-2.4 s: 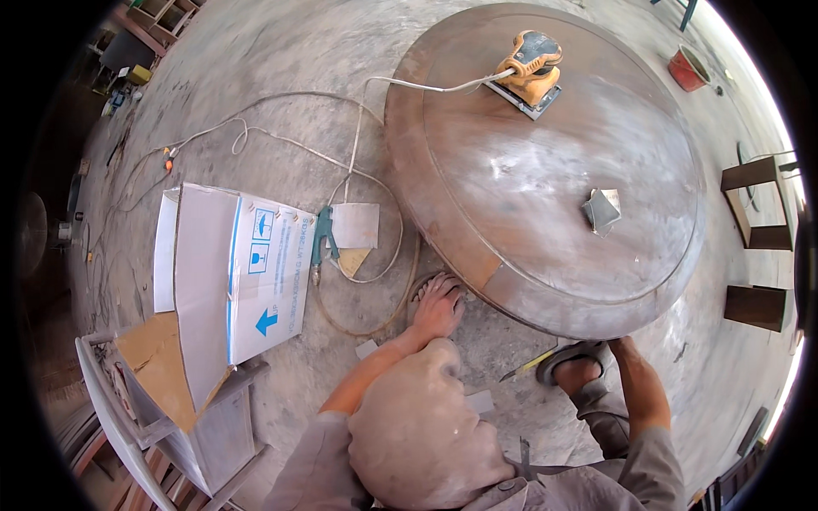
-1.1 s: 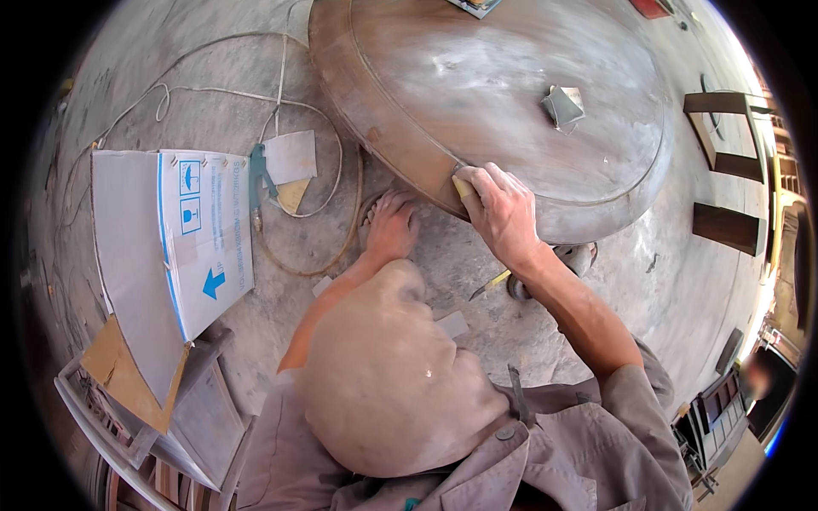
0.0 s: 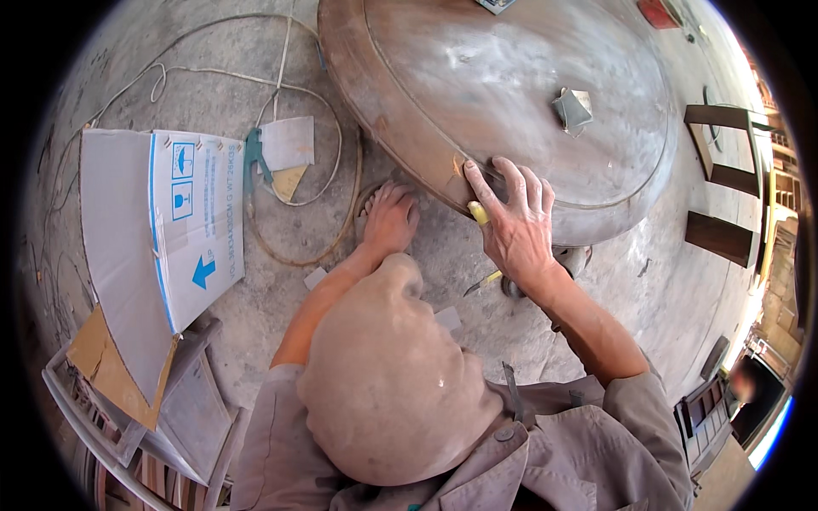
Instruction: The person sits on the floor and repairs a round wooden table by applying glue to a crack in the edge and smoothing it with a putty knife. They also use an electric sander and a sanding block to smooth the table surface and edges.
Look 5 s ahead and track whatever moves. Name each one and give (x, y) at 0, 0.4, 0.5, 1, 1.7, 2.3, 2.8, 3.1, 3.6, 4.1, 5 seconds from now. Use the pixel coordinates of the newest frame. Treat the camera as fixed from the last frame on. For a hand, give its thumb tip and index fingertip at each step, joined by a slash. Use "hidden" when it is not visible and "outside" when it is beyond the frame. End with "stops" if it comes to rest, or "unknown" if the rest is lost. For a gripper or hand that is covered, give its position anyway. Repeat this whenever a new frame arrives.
right hand: (476, 205)/(470, 164) (471, 199)/(466, 156) (471, 196)/(465, 153) (476, 211)/(476, 162) (449, 233)/(452, 179) (466, 231)/(474, 182) (433, 204)/(447, 150) (470, 287)/(464, 268) (582, 223)/(582, 225) (574, 216)/(569, 216) (509, 237)/(495, 204)

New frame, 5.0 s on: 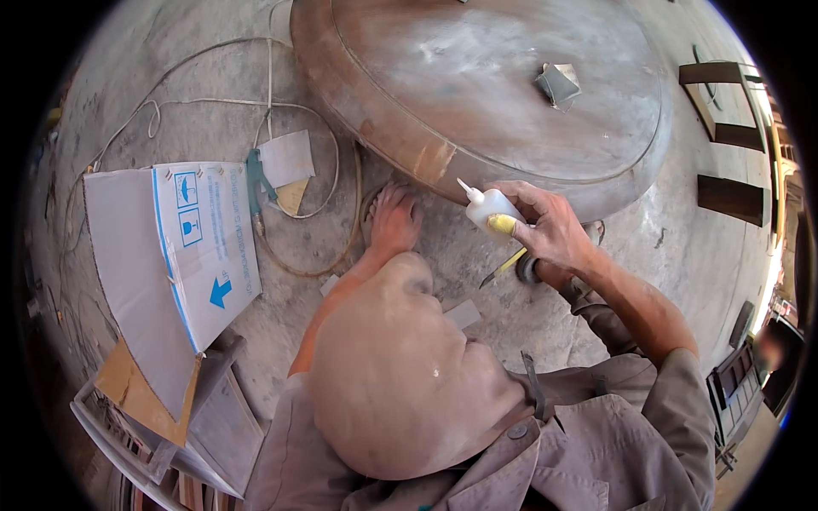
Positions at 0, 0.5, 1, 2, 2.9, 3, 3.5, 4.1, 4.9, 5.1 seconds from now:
small white glue bottle: (493, 211) (485, 202) (484, 201) (483, 201) (488, 191) (488, 190) (488, 190) (490, 189) (572, 216) (629, 226)
right hand: (512, 223)/(493, 192) (499, 210)/(490, 187) (498, 206)/(491, 187) (498, 205)/(490, 189) (500, 191)/(496, 178) (499, 189)/(495, 178) (500, 192)/(495, 179) (499, 187)/(494, 178) (582, 228)/(583, 199) (631, 235)/(638, 223)

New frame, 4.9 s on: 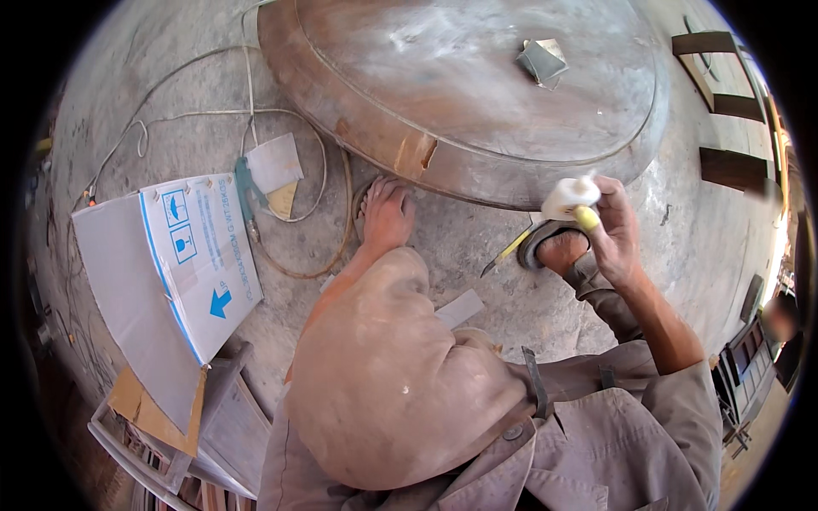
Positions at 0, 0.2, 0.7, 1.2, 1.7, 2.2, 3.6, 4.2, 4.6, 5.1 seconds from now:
small white glue bottle: (569, 199) (631, 205) hidden hidden hidden hidden hidden hidden hidden hidden
blue-backed sandpaper piece: hidden (545, 211) (545, 211) (545, 211) (545, 211) (548, 207) (399, 220) (376, 210) (365, 197) (355, 221)
left hand: (406, 199)/(406, 192) (403, 202)/(404, 192) (400, 200)/(402, 191) (396, 200)/(399, 191) (400, 193)/(403, 187) (398, 199)/(400, 193) (376, 220)/(393, 187) (364, 211)/(373, 193) (362, 214)/(368, 197) (356, 205)/(352, 186)
right hand: (579, 212)/(580, 181) (633, 213)/(641, 201) (585, 187)/(589, 186) (555, 210)/(557, 205) (522, 230)/(516, 217) (526, 234)/(533, 214) (418, 186)/(408, 186) (387, 229)/(380, 185) (388, 200)/(367, 189) (382, 185)/(352, 168)

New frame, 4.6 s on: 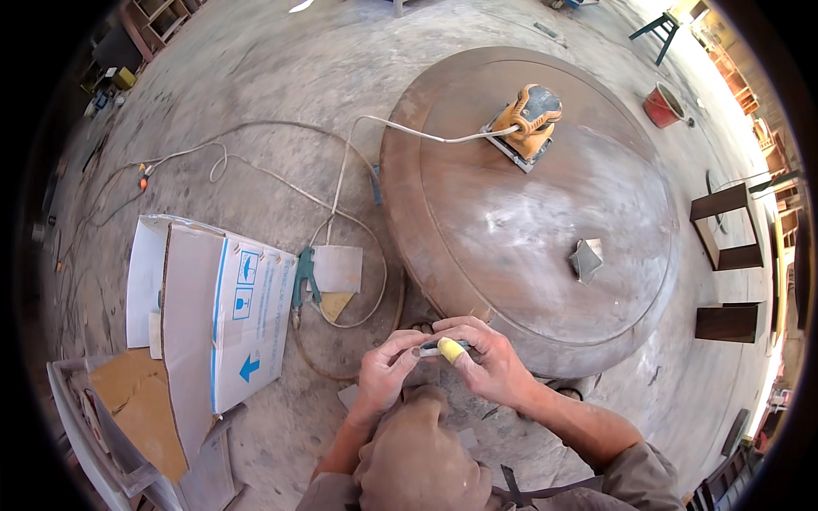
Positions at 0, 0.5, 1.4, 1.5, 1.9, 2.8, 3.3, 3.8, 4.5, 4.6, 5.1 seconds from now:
blue-backed sandpaper piece: (438, 347) (434, 367) (398, 277) (395, 266) (387, 237) (422, 304) (404, 277) (424, 311) (426, 318) (444, 346) (419, 308)
left hand: (415, 350)/(423, 338) (420, 346)/(421, 330) (409, 261)/(402, 263) (403, 247)/(395, 250) (387, 217)/(381, 222) (422, 276)/(415, 280) (396, 245)/(407, 236) (418, 276)/(418, 284) (427, 288)/(422, 299) (448, 312)/(442, 321) (405, 292)/(411, 279)
right hand: (450, 352)/(436, 338) (451, 341)/(435, 322) (535, 254)/(532, 227) stops

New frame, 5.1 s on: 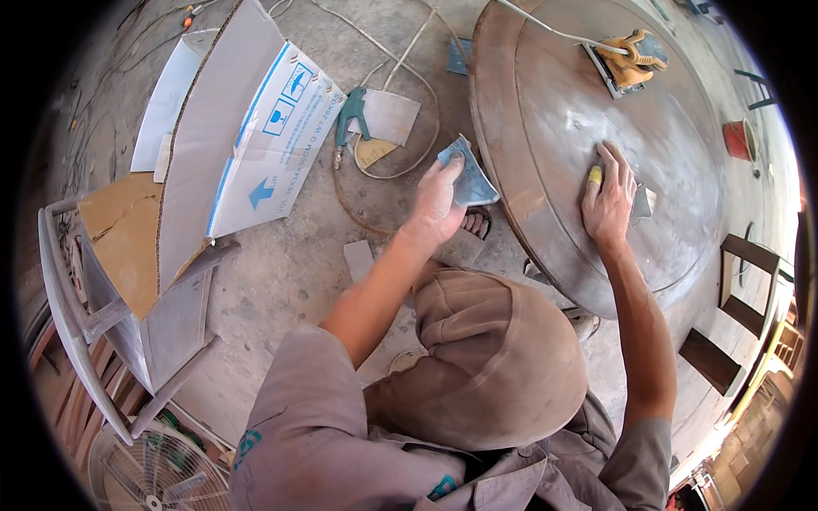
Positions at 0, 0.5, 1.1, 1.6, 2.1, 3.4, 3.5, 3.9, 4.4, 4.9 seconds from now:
blue-backed sandpaper piece: (469, 175) (477, 161) (480, 194) (470, 101) (496, 200) (481, 157) (484, 176) (481, 211) (576, 196) (574, 314)
left hand: (459, 156)/(467, 146) (480, 179)/(492, 159) (490, 193)/(485, 174) (480, 110)/(471, 96) (502, 190)/(493, 158) (494, 193)/(489, 179) (494, 195)/(489, 176) (482, 221)/(484, 195) (594, 195)/(613, 147) (615, 317)/(636, 286)
right hand: (597, 175)/(603, 145) (596, 173)/(604, 146) (596, 170)/(603, 143) (592, 171)/(600, 144) (595, 172)/(603, 145) (594, 172)/(602, 146) (594, 170)/(601, 145) (590, 169)/(598, 146) (606, 315)/(627, 278) (589, 317)/(590, 310)

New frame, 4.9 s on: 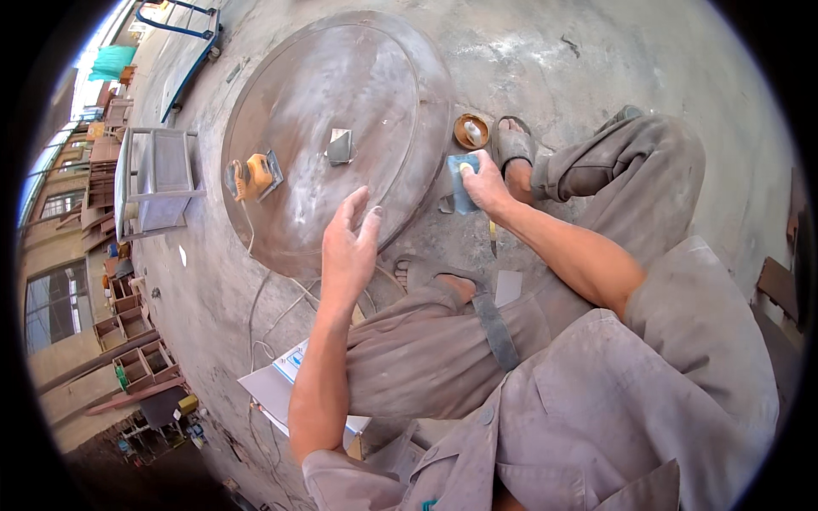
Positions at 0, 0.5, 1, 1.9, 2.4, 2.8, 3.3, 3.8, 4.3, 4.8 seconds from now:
blue-backed sandpaper piece: (464, 181) (467, 157) (455, 172) (460, 168) (436, 200) (448, 179) (449, 192) (447, 185) (451, 192) (415, 238)
left hand: (376, 213)/(361, 187) (332, 216)/(337, 206) (303, 217)/(311, 206) (312, 212)/(318, 198) (305, 212)/(312, 199) (299, 221)/(308, 207) (302, 209)/(309, 196) (308, 207)/(317, 196) (311, 204)/(318, 193) (390, 245)/(399, 227)
right hand: (462, 167)/(464, 160) (459, 159)/(462, 152) (453, 162)/(461, 161) (448, 168)/(456, 172) (433, 193)/(443, 194) (439, 175)/(449, 178) (442, 183)/(450, 183) (442, 178)/(452, 180) (444, 191)/(450, 191) (402, 238)/(395, 246)

